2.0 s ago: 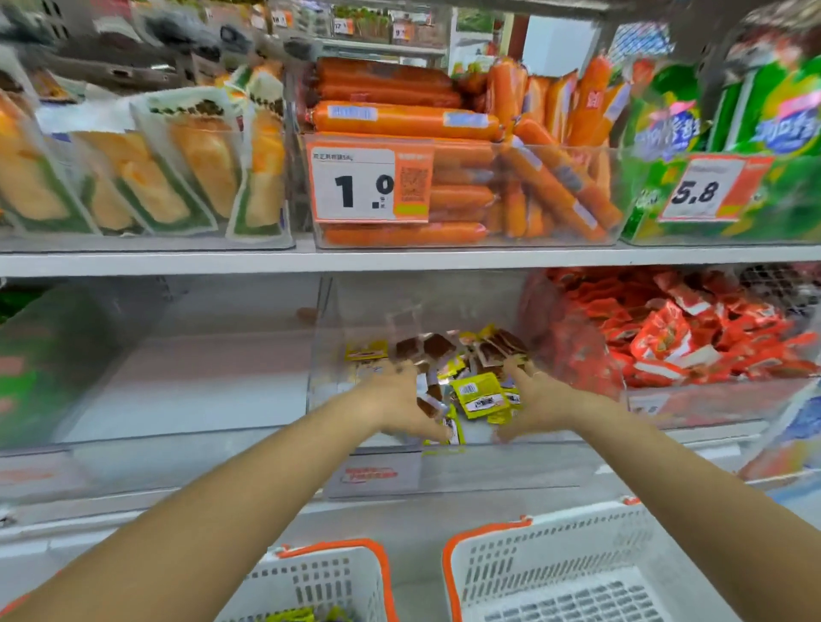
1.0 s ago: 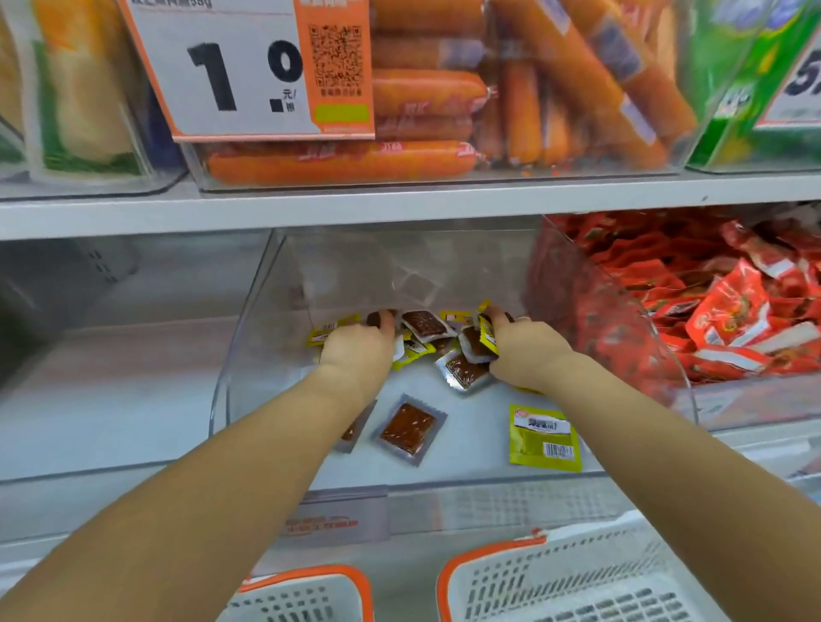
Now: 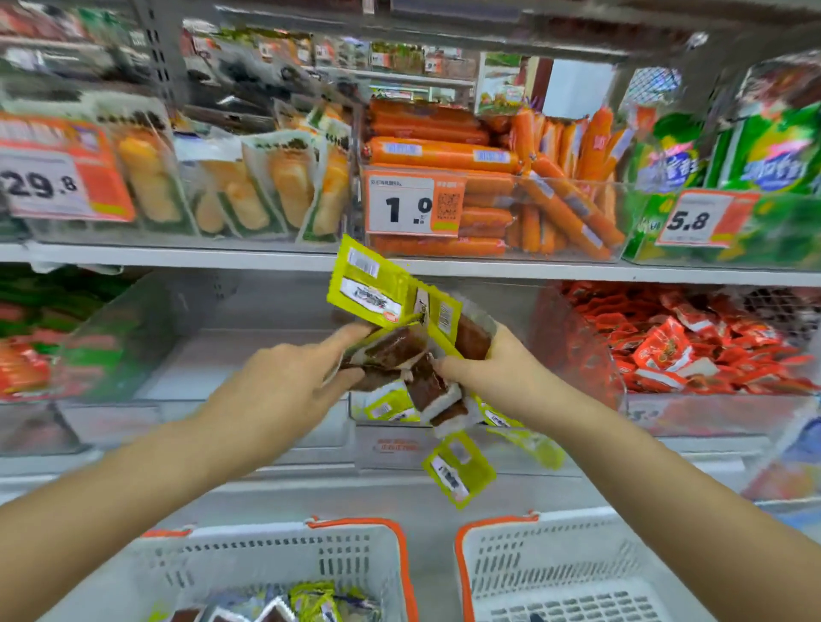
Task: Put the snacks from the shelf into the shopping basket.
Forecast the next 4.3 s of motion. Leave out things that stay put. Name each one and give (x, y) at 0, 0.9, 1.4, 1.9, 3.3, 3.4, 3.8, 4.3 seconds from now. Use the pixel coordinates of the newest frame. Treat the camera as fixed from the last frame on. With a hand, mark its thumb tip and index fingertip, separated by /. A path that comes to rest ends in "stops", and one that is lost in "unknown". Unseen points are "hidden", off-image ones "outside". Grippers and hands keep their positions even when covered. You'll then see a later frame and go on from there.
bunch of yellow and brown snack packets: (408, 340) outside stops
bunch of yellow snack packets: hidden (438, 389) (464, 389) (454, 395) (456, 412) stops
left hand: (374, 365)/(391, 314) (334, 395)/(340, 397) (419, 433)/(408, 404) (436, 442)/(431, 414) (441, 379)/(425, 377) (439, 386)/(411, 374) (442, 417)/(436, 397) (445, 411)/(436, 401)
right hand: (438, 361)/(427, 322) (470, 382)/(466, 376) (518, 440)/(517, 391) (467, 428)/(462, 395) (499, 430)/(503, 419) (516, 441)/(506, 403) (505, 435)/(486, 380) (493, 443)/(481, 410)

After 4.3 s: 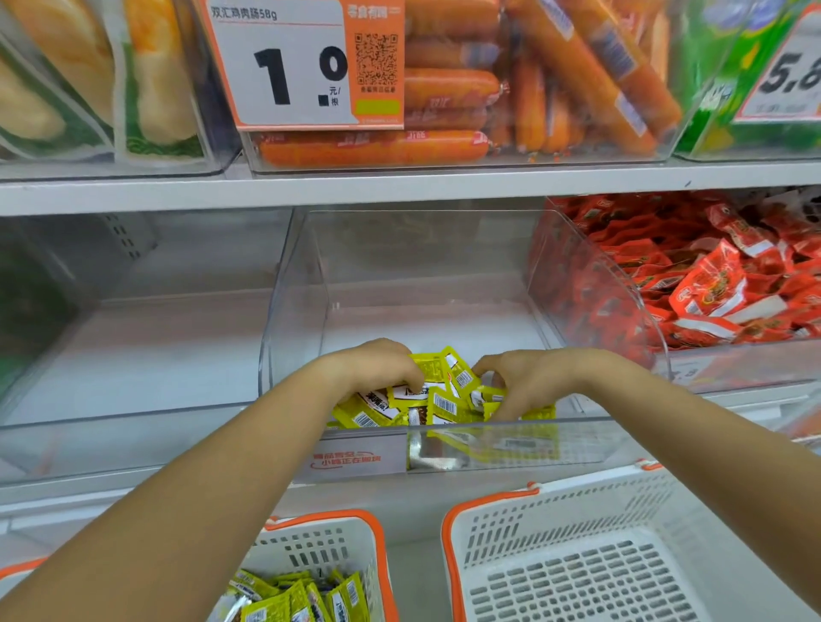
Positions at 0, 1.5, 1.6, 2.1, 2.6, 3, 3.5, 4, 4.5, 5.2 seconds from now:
bunch of yellow snack packets: (436, 391) (437, 398) (439, 398) (443, 371) (317, 323) outside stops
single yellow snack packet: hidden hidden hidden (564, 446) (564, 446) (564, 446) (564, 446) (546, 418) (224, 597) hidden
left hand: (418, 389)/(405, 377) (455, 429)/(450, 416) (449, 422)/(447, 412) (444, 381)/(432, 366) (238, 381)/(224, 283) (114, 606)/(150, 457) (416, 456)/(386, 414) (414, 440)/(389, 409) (119, 490)/(157, 471) (135, 463)/(143, 406)
right hand: (483, 427)/(466, 379) (464, 427)/(446, 392) (463, 423)/(443, 393) (471, 394)/(477, 362) (305, 401)/(307, 331) (261, 455)/(281, 418) (553, 414)/(546, 383) (529, 410)/(546, 403) (231, 547)/(229, 526) (385, 455)/(390, 407)

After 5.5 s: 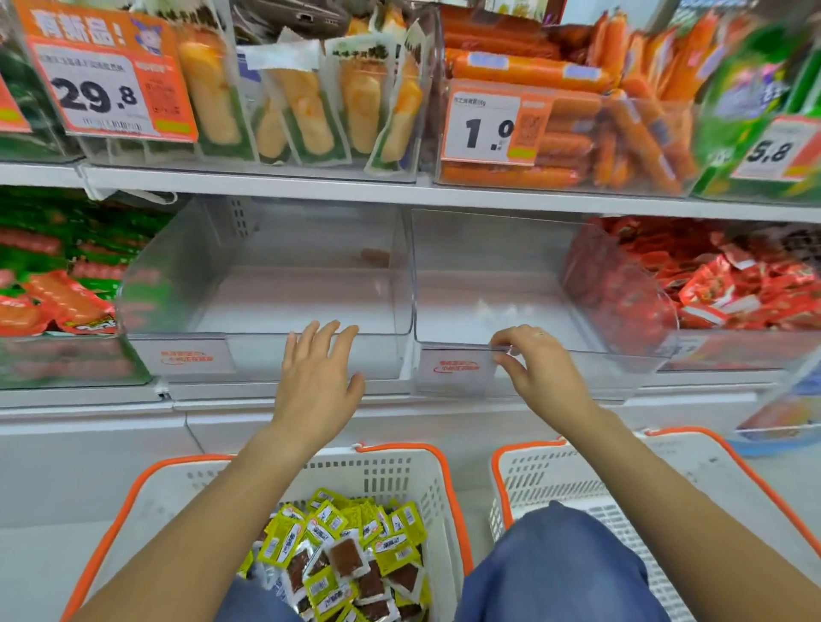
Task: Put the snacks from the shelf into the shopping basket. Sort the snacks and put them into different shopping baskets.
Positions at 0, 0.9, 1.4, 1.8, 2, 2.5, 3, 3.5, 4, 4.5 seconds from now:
white shopping basket with orange handles: (641, 519) (641, 519) (629, 559) (582, 567) (553, 562) (484, 547) stops
bunch of clear and purple fish fillet packets: hidden hidden outside outside outside outside outside outside outside (347, 603)
left hand: (358, 367)/(351, 319) (363, 415)/(381, 406) (369, 570)/(378, 563) (367, 566)/(375, 556) (340, 566)/(331, 540) outside (275, 591)/(299, 554) (266, 610)/(270, 586) (280, 602)/(286, 562) (297, 581)/(266, 556)
right hand: (498, 357)/(493, 349) (434, 408)/(416, 403) (506, 544)/(524, 508) (464, 532)/(457, 541) (457, 526)/(463, 508) outside (386, 609)/(362, 568) outside/(339, 593) outside (344, 589)/(346, 560)

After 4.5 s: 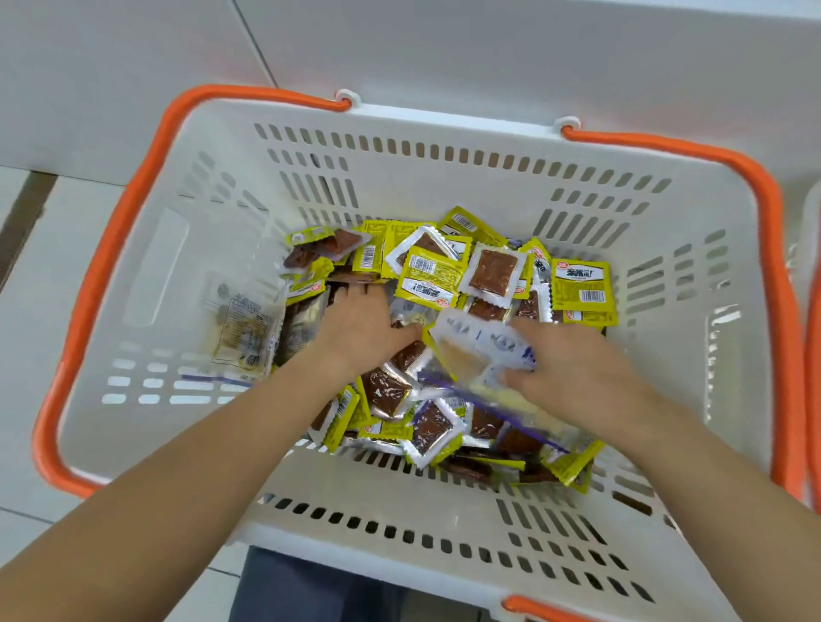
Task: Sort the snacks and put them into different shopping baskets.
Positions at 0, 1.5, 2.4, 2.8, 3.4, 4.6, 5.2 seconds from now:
bunch of clear and purple fish fillet packets: (488, 372) (461, 351) (448, 348) (444, 349) (457, 369) outside outside
pair of clear and purple fish fillet packets: (246, 333) (246, 333) (267, 336) (296, 274) (392, 305) (684, 559) outside
left hand: (418, 324)/(379, 285) (427, 292)/(426, 326) (316, 331)/(305, 320) (266, 283)/(257, 247) (405, 354)/(376, 329) outside outside
right hand: (493, 357)/(497, 320) (453, 331)/(465, 302) (454, 346)/(480, 312) (485, 297)/(502, 304) (451, 332)/(459, 317) outside outside

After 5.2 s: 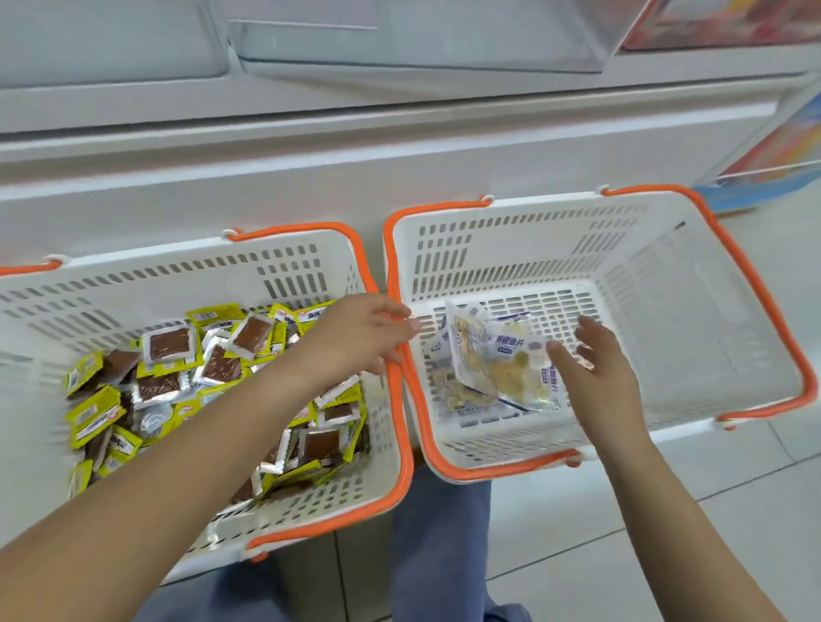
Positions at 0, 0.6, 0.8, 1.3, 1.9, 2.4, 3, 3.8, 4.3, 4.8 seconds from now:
clear and purple fish fillet packet: hidden hidden hidden hidden hidden (261, 347) (272, 343) (238, 382) (267, 376) (263, 329)
clear and purple fish fillet packet: hidden hidden hidden hidden (191, 364) (203, 359) (187, 345) (191, 419) (217, 390) (230, 340)
left hand: (419, 322)/(414, 319) (167, 388)/(158, 379) (155, 359)/(139, 344) (245, 366)/(247, 342) (133, 402)/(126, 401) (207, 362)/(202, 353) (185, 357)/(189, 334) (172, 367)/(174, 396) (125, 370)/(95, 385) (203, 401)/(217, 387)
right hand: (550, 339)/(572, 313) (277, 365)/(285, 326) (263, 329)/(296, 303) (195, 457)/(192, 444) (251, 356)/(263, 350) (271, 322)/(265, 319) (289, 311)/(282, 317) (193, 346)/(219, 356) (234, 356)/(239, 352) (241, 297)/(244, 312)

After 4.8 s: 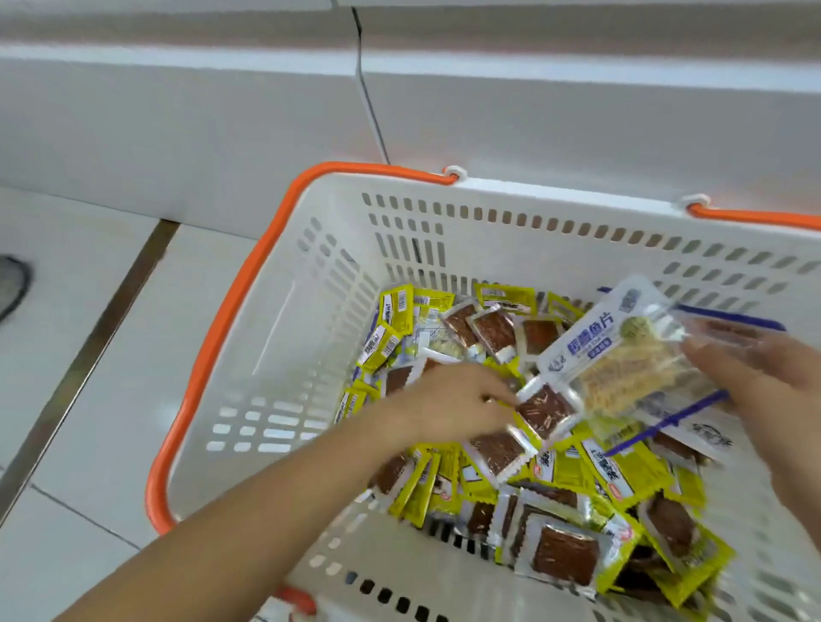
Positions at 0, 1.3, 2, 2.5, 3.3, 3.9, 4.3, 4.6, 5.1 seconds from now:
clear and purple fish fillet packet: (699, 378) (643, 395) (604, 431) (586, 446) (648, 405) outside stops
clear and purple fish fillet packet: (625, 365) (580, 381) (545, 440) (535, 442) (593, 356) outside stops
clear and purple fish fillet packet: (430, 344) (404, 306) (519, 437) (526, 428) (606, 382) outside outside outside hidden
clear and purple fish fillet packet: hidden hidden (402, 343) (410, 340) (524, 306) outside outside outside hidden
left hand: (515, 407)/(520, 387) (391, 280)/(381, 282) (517, 367)/(501, 397) (418, 343)/(402, 353) (488, 303)/(487, 296) outside outside/(686, 555) (628, 539)/(670, 472) (472, 398)/(462, 358)
right hand: (683, 312)/(679, 339) (638, 341)/(630, 352) (593, 362)/(574, 386) (551, 398)/(565, 398) (660, 350)/(678, 384) unknown

